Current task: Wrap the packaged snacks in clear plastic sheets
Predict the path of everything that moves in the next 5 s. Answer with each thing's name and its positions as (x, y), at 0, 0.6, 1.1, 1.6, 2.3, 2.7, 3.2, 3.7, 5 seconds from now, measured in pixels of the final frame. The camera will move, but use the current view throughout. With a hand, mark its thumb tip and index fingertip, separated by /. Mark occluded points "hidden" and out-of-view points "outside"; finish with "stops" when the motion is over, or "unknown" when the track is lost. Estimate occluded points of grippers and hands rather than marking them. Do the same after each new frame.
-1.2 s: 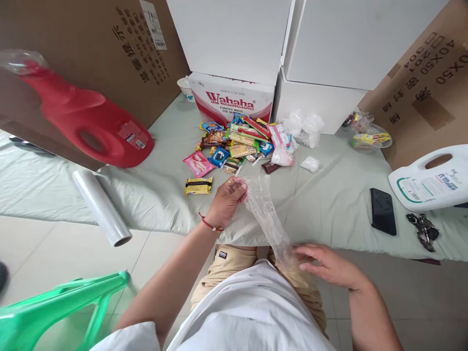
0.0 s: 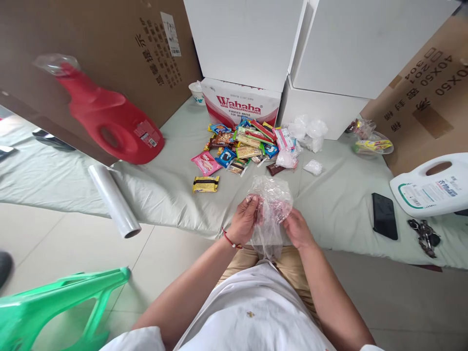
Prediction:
clear plastic sheet: (271, 209) (267, 205) (274, 191) (270, 199) (271, 205) (269, 202) (254, 200) stops
snack bar in green-ended wrapper: (249, 140) (249, 140) (249, 140) (249, 140) (249, 140) (249, 140) (249, 140) (248, 137) (264, 204)
left hand: (259, 196)/(262, 202) (251, 190)/(253, 197) (254, 187)/(244, 184) (243, 196)/(237, 182) (253, 198)/(254, 185) (254, 202)/(253, 186) (247, 200)/(245, 183) (247, 200)/(245, 183) unknown
right hand: (282, 207)/(272, 205) (291, 199)/(292, 203) (301, 184)/(304, 191) (299, 199)/(298, 199) (301, 218)/(302, 208) (268, 205)/(266, 191) (309, 191)/(313, 184) (249, 153)/(245, 151) (250, 134)/(249, 134)

